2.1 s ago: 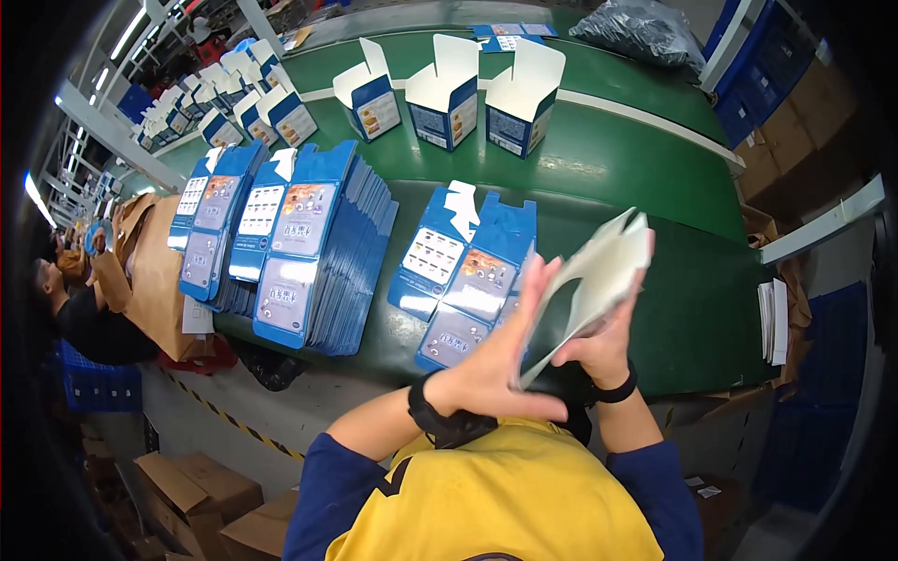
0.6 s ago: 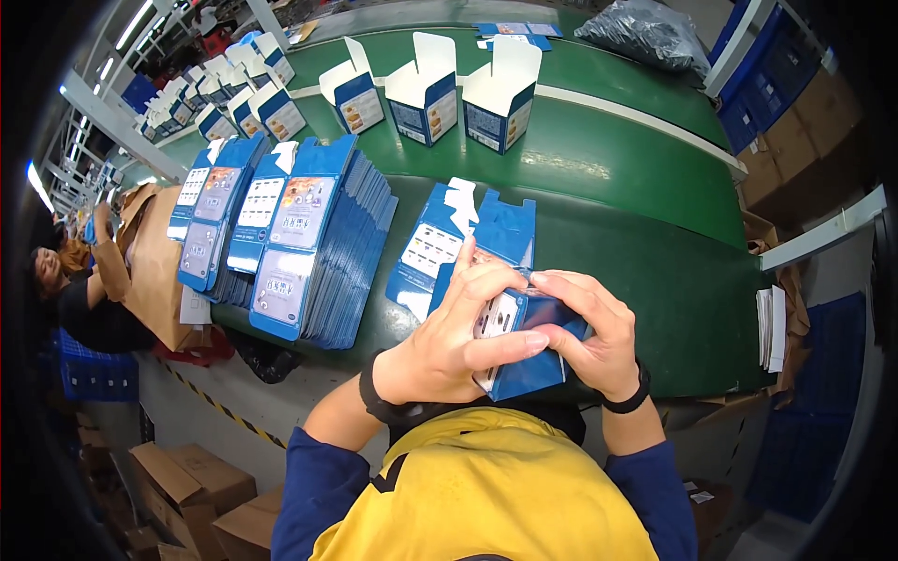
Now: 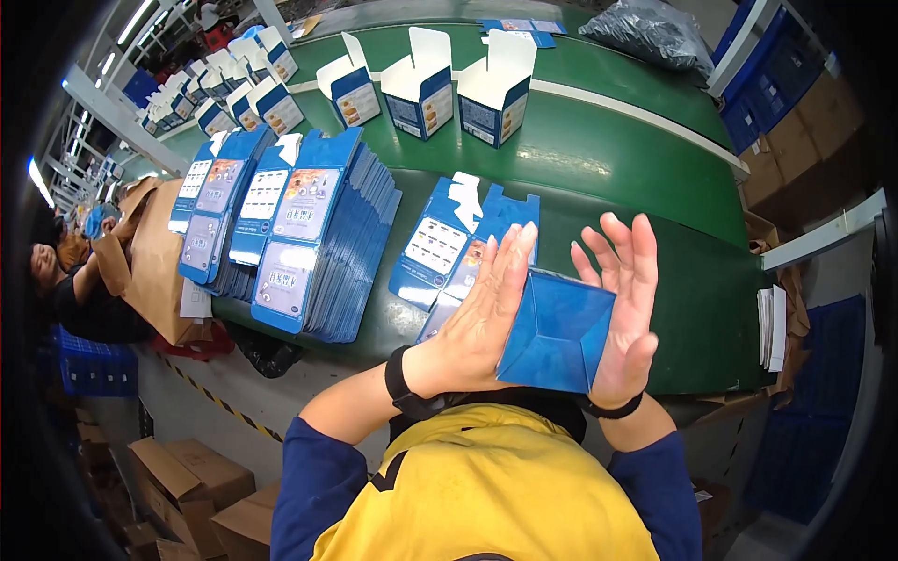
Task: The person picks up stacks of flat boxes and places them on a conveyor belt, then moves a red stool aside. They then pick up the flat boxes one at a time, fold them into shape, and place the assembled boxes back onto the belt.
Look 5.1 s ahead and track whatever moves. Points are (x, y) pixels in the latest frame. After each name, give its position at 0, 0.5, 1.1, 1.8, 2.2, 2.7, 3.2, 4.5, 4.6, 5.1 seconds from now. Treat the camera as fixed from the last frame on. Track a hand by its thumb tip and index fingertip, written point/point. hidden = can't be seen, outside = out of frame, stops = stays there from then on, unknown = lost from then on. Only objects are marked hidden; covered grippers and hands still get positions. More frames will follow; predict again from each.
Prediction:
blue folding carton: (553, 330) (559, 172) (524, 92) stops
blue folding carton: (456, 250) (475, 272) (473, 268) (474, 311) (574, 277) (565, 301) (568, 309) (582, 308) (594, 291) (543, 104)
blue folding carton: hidden hidden (507, 237) (507, 237) (507, 237) (507, 237) (507, 237) (507, 237) (507, 237) (491, 266)
left hand: (551, 357)/(527, 252) (474, 269)/(495, 220) (440, 285)/(412, 231) (449, 291)/(435, 209) (544, 386)/(557, 277) (522, 332)/(536, 282) (521, 337)/(546, 316) (552, 341)/(559, 285) (551, 353)/(575, 359) (470, 298)/(450, 225)
right hand: (673, 344)/(636, 212) (587, 194)/(584, 167) (545, 232)/(564, 210) (526, 339)/(512, 316) (525, 350)/(611, 222) (552, 333)/(615, 230) (567, 325)/(601, 243) (684, 276)/(634, 201) (638, 249)/(599, 221) (532, 138)/(588, 98)

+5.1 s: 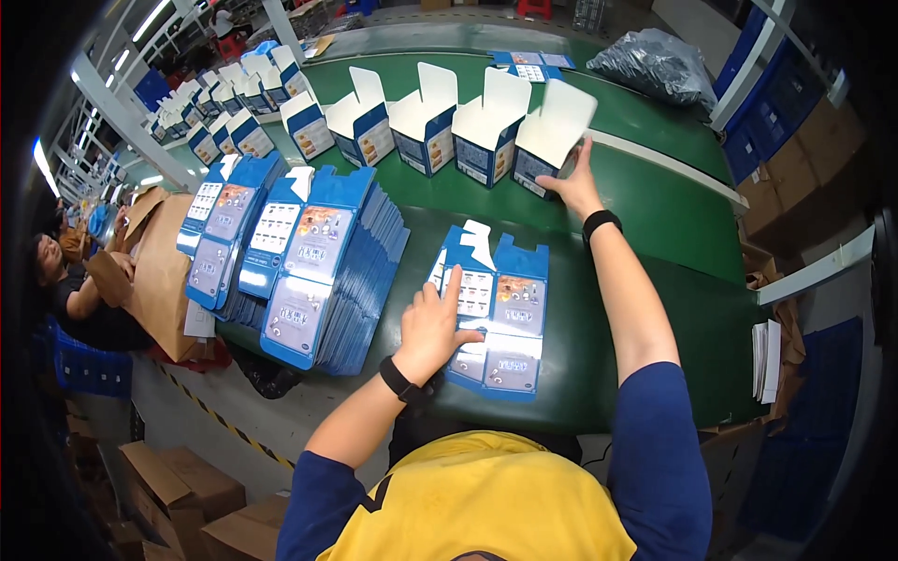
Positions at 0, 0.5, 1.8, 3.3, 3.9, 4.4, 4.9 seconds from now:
blue folding carton: (550, 144) (465, 146) stops
blue folding carton: (495, 309) (509, 310) (566, 394) (576, 425) (576, 420) (560, 150) (533, 157)
blue folding carton: hidden (469, 274) (469, 274) (469, 274) (469, 274) (481, 302) (493, 308)
left hand: (473, 336)/(456, 265) (465, 315)/(455, 265) (504, 366)/(499, 291) (528, 405)/(543, 348) (522, 390)/(529, 324) (468, 310)/(444, 241) (460, 311)/(437, 264)
right hand: (538, 178)/(593, 137) (566, 317)/(571, 294) (542, 447)/(588, 299) (541, 366)/(545, 312) (642, 309)/(591, 253) (556, 188)/(606, 145) (555, 279)/(577, 256)

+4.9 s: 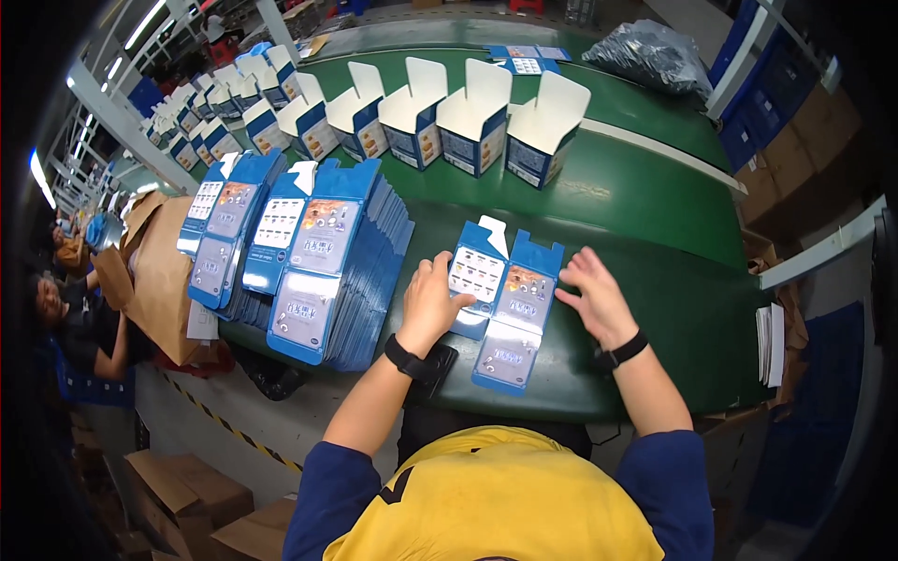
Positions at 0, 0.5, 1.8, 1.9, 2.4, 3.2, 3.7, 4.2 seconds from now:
blue folding carton: (502, 299) (514, 310) (589, 357) (599, 347) (599, 352) (636, 379) (639, 370) (628, 368)
left hand: (468, 304)/(444, 256) (467, 283)/(437, 261) (528, 354)/(528, 285) (530, 357)/(551, 313) (538, 374)/(560, 352) (582, 417)/(602, 339) (575, 410)/(600, 345) (560, 374)/(578, 355)
right hand: (563, 269)/(583, 246) (553, 326)/(596, 264) (570, 428)/(602, 283) (563, 389)/(599, 281) (580, 351)/(612, 279) (636, 342)/(606, 283) (642, 293)/(634, 245) (628, 319)/(633, 258)

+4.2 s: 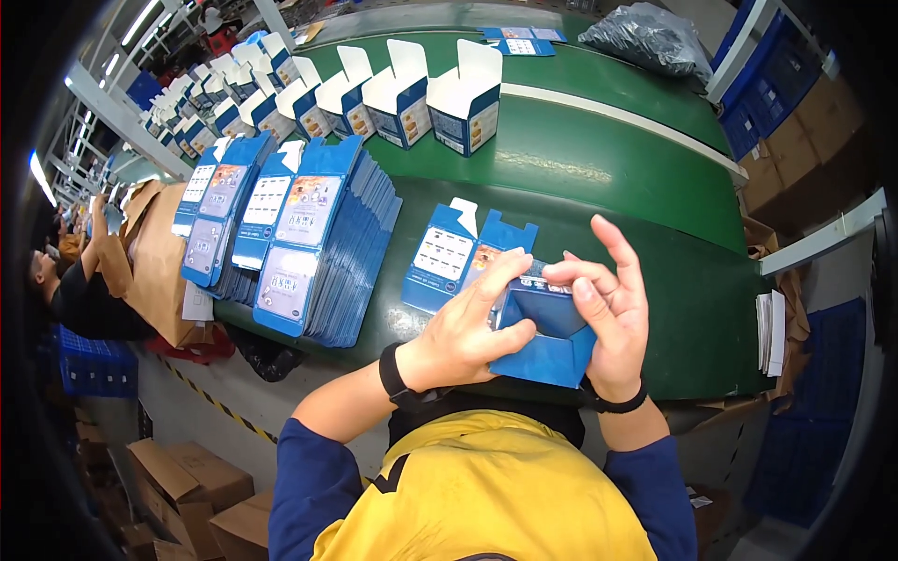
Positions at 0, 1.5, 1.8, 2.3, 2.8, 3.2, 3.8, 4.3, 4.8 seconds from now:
blue folding carton: (542, 325) (276, 363) (408, 250) (515, 105) (453, 102) stops
blue folding carton: (463, 261) (463, 261) (463, 261) (473, 274) (486, 281) (466, 304) (559, 293) (525, 299) (522, 303)
left hand: (520, 344)/(532, 322) (517, 434)/(550, 276) (511, 301)/(535, 311) (468, 290)/(431, 225) (459, 263)/(438, 240) (437, 279)/(421, 219) (522, 351)/(531, 267) (499, 315)/(496, 268) (497, 328)/(518, 320)
right hand: (581, 285)/(592, 224) (579, 321)/(562, 312) (652, 257)/(587, 237) (532, 139)/(577, 89) (547, 268)/(560, 247) (500, 334)/(481, 308) (512, 344)/(617, 224) (528, 347)/(557, 259) (534, 317)/(560, 246)

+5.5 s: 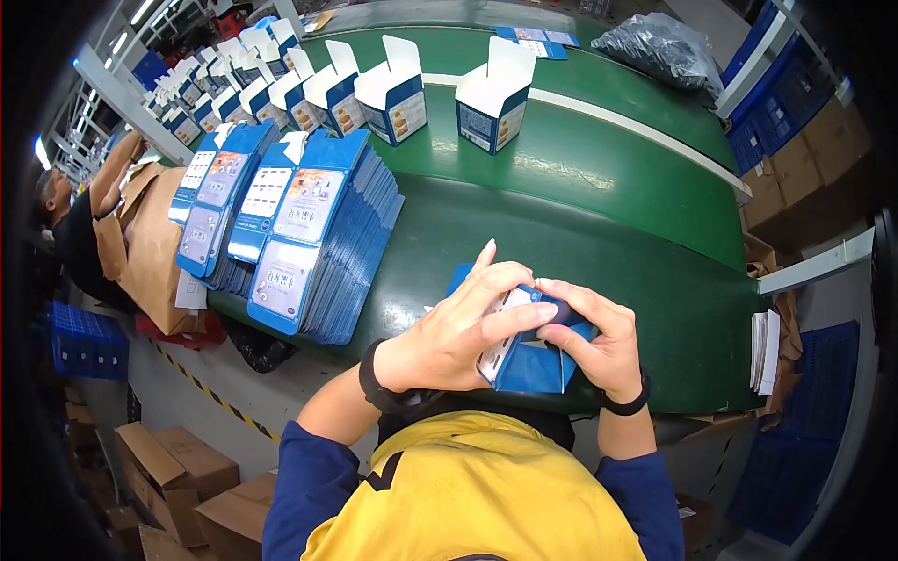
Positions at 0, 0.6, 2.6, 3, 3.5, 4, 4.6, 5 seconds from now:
blue folding carton: (530, 337) (519, 343) (545, 104) stops
stack of flat blue cartons: (295, 224) (295, 224) (304, 225) (307, 234) (409, 258) (506, 295) (458, 285) (475, 284)
left hand: (521, 362)/(551, 314) (505, 383)/(491, 309) (290, 227)/(243, 200) (283, 242)/(251, 211) (385, 307)/(328, 216) (470, 333)/(424, 263) (431, 315)/(386, 249) (418, 307)/(364, 247)
right hand: (546, 330)/(549, 285) (598, 309)/(576, 312) (354, 228)/(393, 222) (309, 258)/(349, 222) (455, 325)/(476, 227) (531, 330)/(540, 277) (493, 311)/(523, 250) (510, 321)/(515, 260)

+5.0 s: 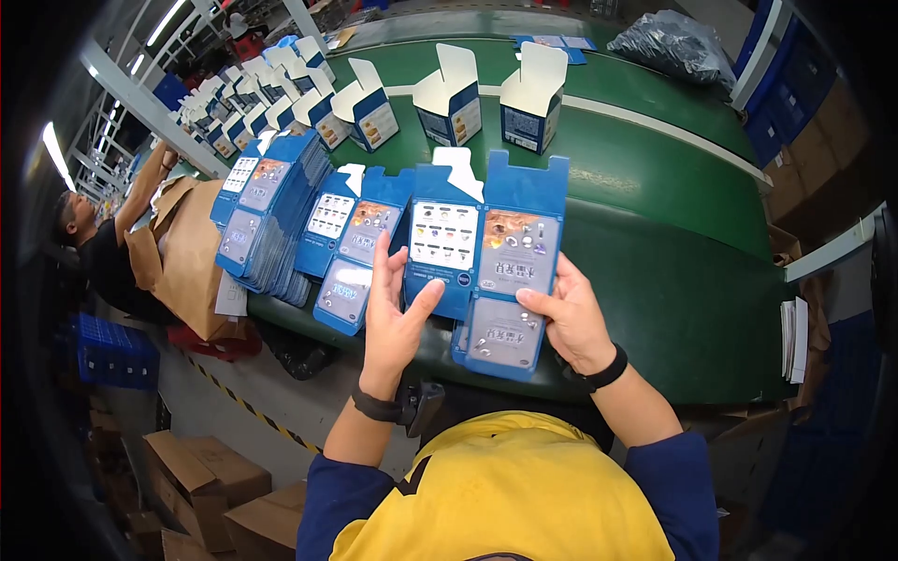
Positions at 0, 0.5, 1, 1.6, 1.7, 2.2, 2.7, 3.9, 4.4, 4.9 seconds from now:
blue folding carton: (485, 261) (617, 328) (631, 313) (646, 323) (647, 325) (631, 329) (633, 333) (608, 125) (592, 128) (592, 128)
blue folding carton: hidden (474, 256) (474, 256) (474, 256) (474, 256) (474, 256) (474, 256) (489, 265) (503, 273) (485, 261)
left hand: (439, 284)/(390, 238) (595, 308)/(570, 251) (599, 374)/(603, 265) (602, 360)/(634, 348) (596, 348)/(625, 346) (600, 353)/(623, 326) (615, 357)/(642, 327) (474, 289)/(444, 214) (468, 279)/(426, 217) (463, 256)/(422, 219)
right hand: (519, 292)/(521, 241) (596, 372)/(624, 298) (584, 373)/(672, 266) (635, 338)/(673, 256) (708, 363)/(688, 258) (635, 368)/(645, 324) (625, 341)/(638, 296) (598, 153)/(654, 110) (540, 303)/(527, 264) (509, 289)/(572, 240)

